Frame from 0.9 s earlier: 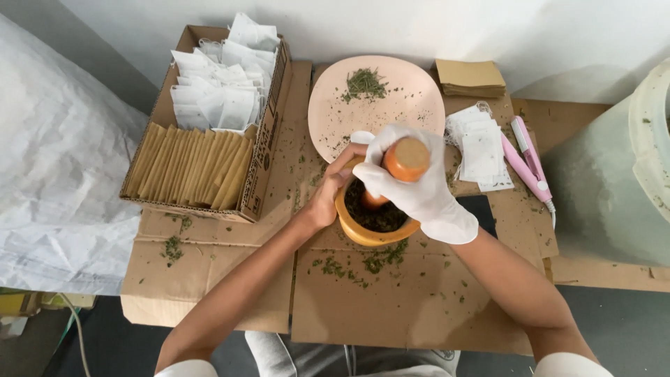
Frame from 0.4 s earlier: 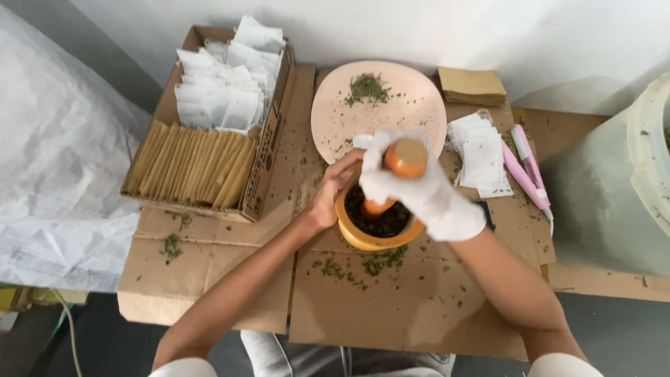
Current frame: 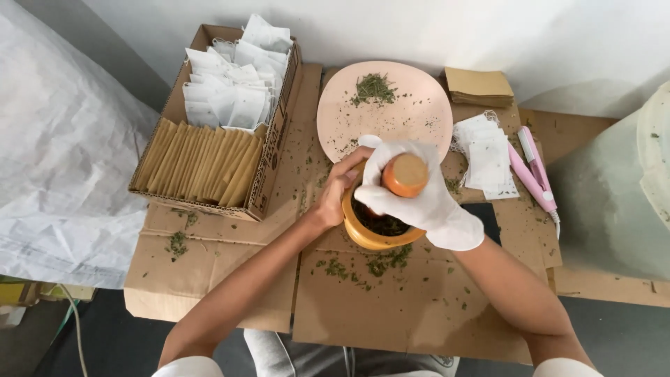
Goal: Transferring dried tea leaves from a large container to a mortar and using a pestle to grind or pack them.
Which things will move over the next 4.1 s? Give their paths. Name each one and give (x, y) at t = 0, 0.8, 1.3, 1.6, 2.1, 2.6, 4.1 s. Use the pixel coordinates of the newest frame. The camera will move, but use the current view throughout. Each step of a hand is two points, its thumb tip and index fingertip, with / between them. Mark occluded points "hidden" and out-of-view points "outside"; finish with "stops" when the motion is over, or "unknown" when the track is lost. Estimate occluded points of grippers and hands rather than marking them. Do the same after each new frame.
orange wooden pestle: (396, 185) (420, 187) (414, 195) (411, 179) (404, 169) (407, 174) (399, 193)
right hand: (358, 169)/(369, 177) (362, 172)/(375, 177) (372, 213)/(380, 202) (373, 176)/(382, 180) (369, 165)/(381, 165) (361, 155)/(377, 170) (348, 194)/(361, 185)

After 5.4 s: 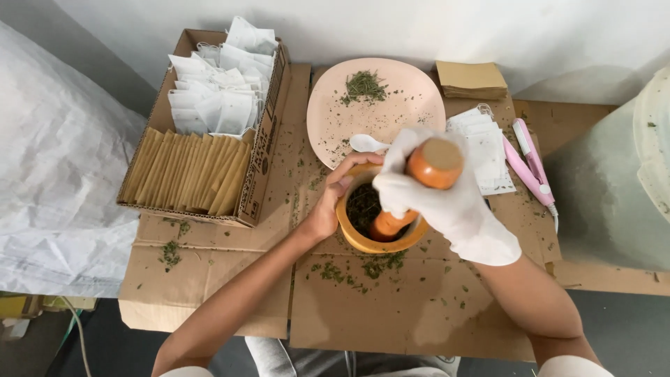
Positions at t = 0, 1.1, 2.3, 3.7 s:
orange wooden pestle: (416, 188) (395, 188) (390, 175) (393, 188)
right hand: (371, 189)/(382, 183) (352, 175)/(372, 191) (343, 162)/(361, 175) (351, 174)/(367, 184)

